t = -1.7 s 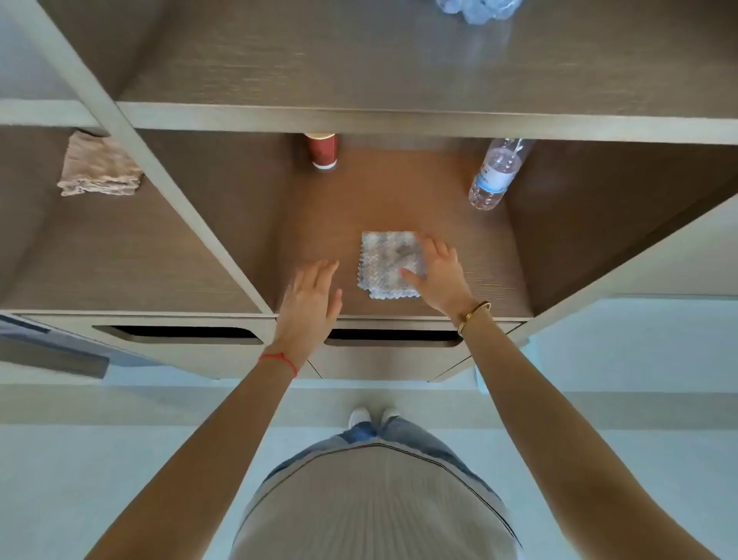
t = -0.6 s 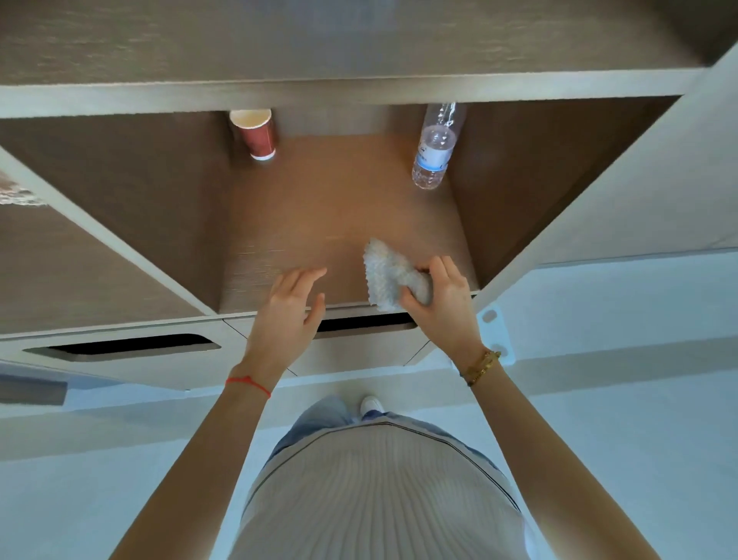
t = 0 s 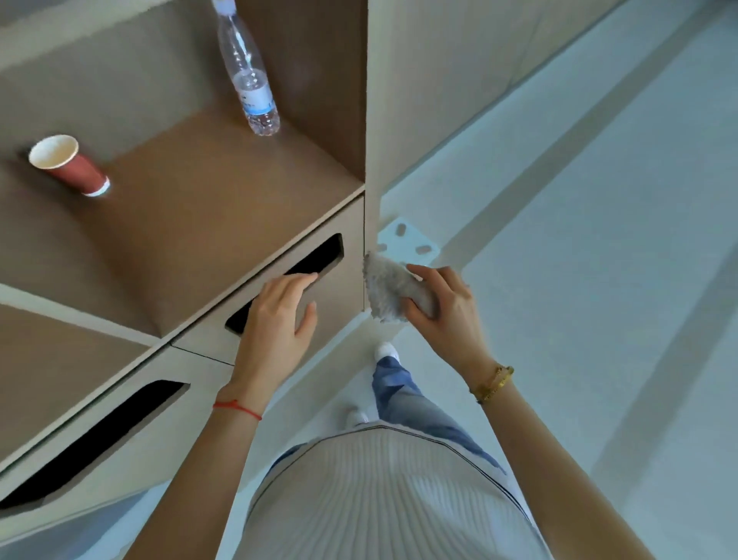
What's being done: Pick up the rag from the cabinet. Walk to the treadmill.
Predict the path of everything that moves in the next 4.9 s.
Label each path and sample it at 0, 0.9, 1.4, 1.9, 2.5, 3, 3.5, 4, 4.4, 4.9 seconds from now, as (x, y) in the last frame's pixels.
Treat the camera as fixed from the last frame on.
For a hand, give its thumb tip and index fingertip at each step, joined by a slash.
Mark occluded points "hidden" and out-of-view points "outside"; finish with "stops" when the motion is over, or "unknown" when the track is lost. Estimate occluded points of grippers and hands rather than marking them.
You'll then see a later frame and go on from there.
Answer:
light grey rag with zigzag edges: (394, 288) outside outside outside outside outside outside outside outside outside
left hand: (309, 306)/(312, 278) (709, 422)/(734, 403) outside outside outside outside outside outside outside outside
right hand: (407, 298)/(411, 271) outside outside outside outside outside outside outside outside outside

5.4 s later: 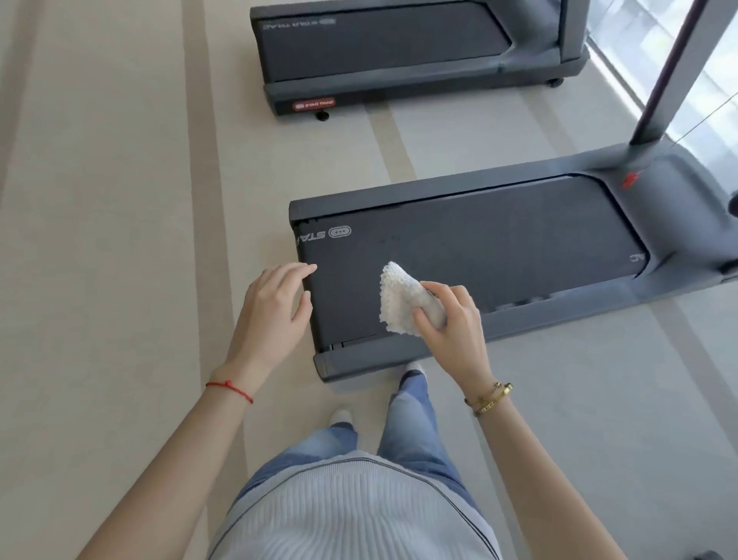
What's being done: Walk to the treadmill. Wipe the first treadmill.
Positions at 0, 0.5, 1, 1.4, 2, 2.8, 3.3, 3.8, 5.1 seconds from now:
light grey rag with zigzag edges: (407, 301) (414, 233) (376, 256) (363, 275) (353, 251) (343, 233) (327, 228) (317, 230) (334, 248)
left hand: (299, 294)/(309, 270) (341, 247)/(340, 231) (339, 276)/(338, 265) (335, 293)/(331, 283) (333, 292)/(328, 283) stops
right hand: (421, 310)/(422, 287) (424, 234)/(420, 222) (383, 256)/(381, 249) (369, 278)/(365, 267) (346, 260)/(342, 249) (340, 239)/(334, 229) (324, 235)/(318, 225) (314, 238)/(308, 227) (331, 256)/(324, 247)

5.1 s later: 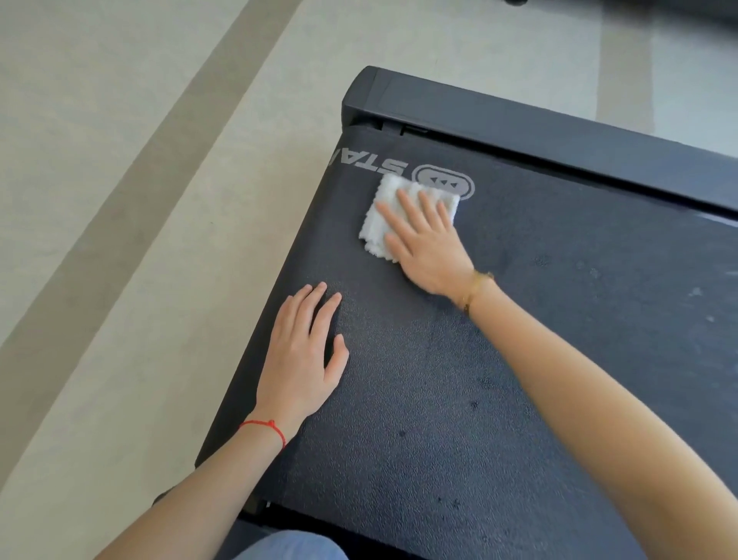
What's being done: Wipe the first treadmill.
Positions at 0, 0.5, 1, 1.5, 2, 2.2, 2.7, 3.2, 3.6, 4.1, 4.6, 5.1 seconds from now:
light grey rag with zigzag edges: (407, 218) (416, 234) (462, 194) (423, 211) (419, 220) (379, 308) (381, 366) (430, 327) (433, 369) (481, 315) (468, 272) (447, 243)
left hand: (335, 332)/(331, 297) (335, 333)/(331, 297) (335, 332)/(332, 297) (336, 332)/(331, 297) (315, 361)/(314, 323) (297, 364)/(301, 327) (288, 370)/(302, 329) (289, 371)/(300, 330) (309, 369)/(301, 330) (364, 318)/(368, 287) stops
right hand: (390, 234)/(384, 202) (403, 248)/(395, 214) (442, 203)/(445, 171) (404, 225)/(398, 194) (399, 228)/(394, 197) (365, 323)/(347, 287) (365, 385)/(350, 343) (410, 342)/(403, 300) (420, 385)/(409, 342) (468, 329)/(462, 288) (457, 286)/(448, 251) (433, 256)/(423, 223)

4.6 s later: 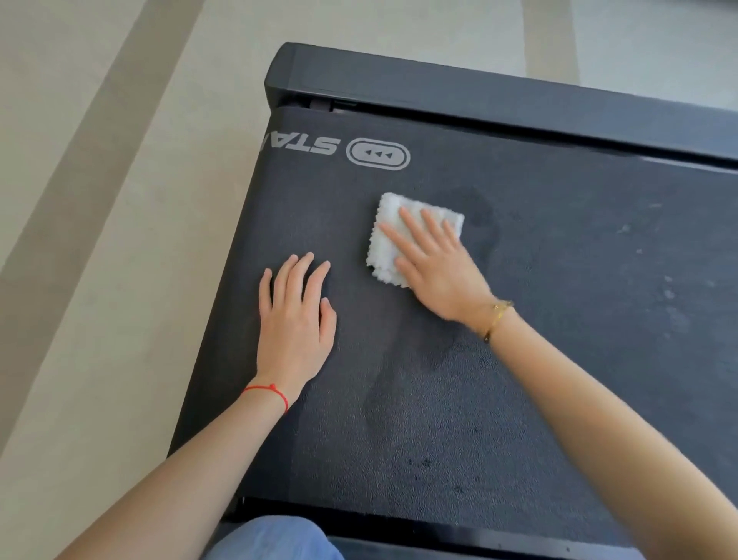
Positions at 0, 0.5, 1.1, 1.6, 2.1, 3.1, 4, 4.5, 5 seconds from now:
light grey rag with zigzag edges: (414, 240) (389, 214) (396, 212) (401, 297) (404, 286) (444, 174) (427, 182) (422, 236) (413, 326)
right hand: (404, 255)/(391, 222) (377, 229)/(363, 197) (385, 224)/(370, 193) (387, 318)/(370, 282) (390, 304)/(375, 267) (422, 180)/(447, 151) (416, 191)/(415, 158) (409, 252)/(399, 216) (403, 345)/(390, 304)

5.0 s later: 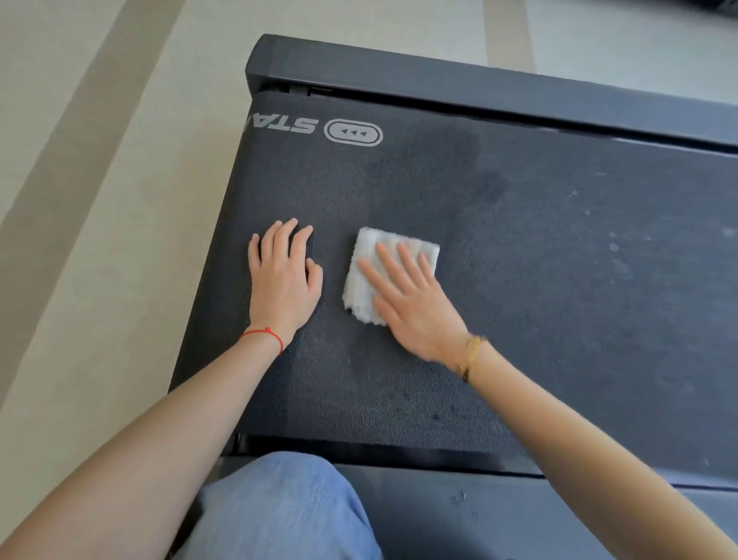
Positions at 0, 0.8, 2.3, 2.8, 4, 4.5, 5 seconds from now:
light grey rag with zigzag edges: (390, 277) (397, 399) (459, 303) (445, 321) (522, 149) (510, 158) (476, 172)
left hand: (304, 259)/(303, 232) (313, 279)/(317, 248) (319, 279)/(318, 249) (319, 276)/(316, 252) (408, 253)/(397, 225) stops
right hand: (381, 294)/(369, 259) (395, 422)/(374, 382) (447, 320)/(440, 280) (440, 339)/(424, 305) (505, 156)/(505, 131) (502, 170)/(499, 140) (484, 172)/(464, 151)

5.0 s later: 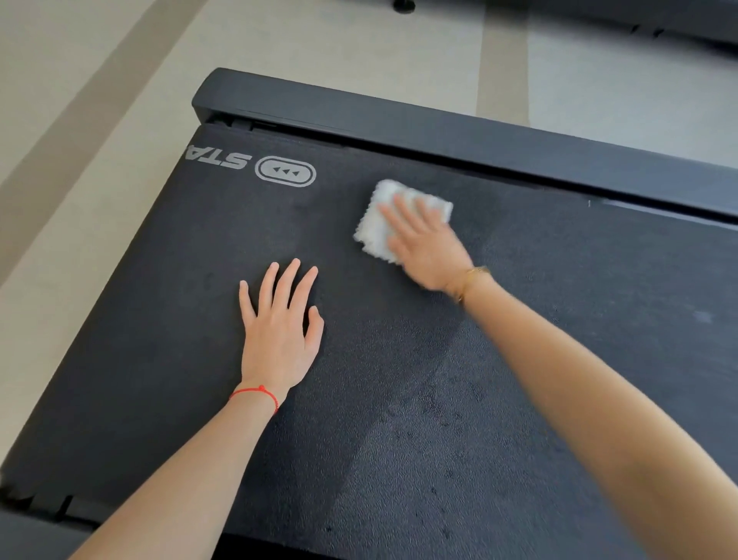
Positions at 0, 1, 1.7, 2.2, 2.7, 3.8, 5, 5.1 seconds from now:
light grey rag with zigzag edges: (402, 223) (394, 395) (461, 304) (463, 280) (454, 206) (442, 253) (421, 426) (379, 493)
left hand: (309, 308)/(307, 271) (307, 309)/(306, 272) (308, 310)/(306, 273) (334, 299)/(331, 266) (337, 300)/(331, 266) (310, 343)/(311, 302) (305, 397)/(300, 352) (304, 398)/(299, 353)
right hand: (406, 225)/(395, 199) (391, 422)/(374, 376) (455, 319)/(453, 283) (451, 298)/(449, 261) (435, 214)/(436, 188) (425, 272)/(421, 237) (398, 433)/(413, 380) (356, 506)/(363, 443)

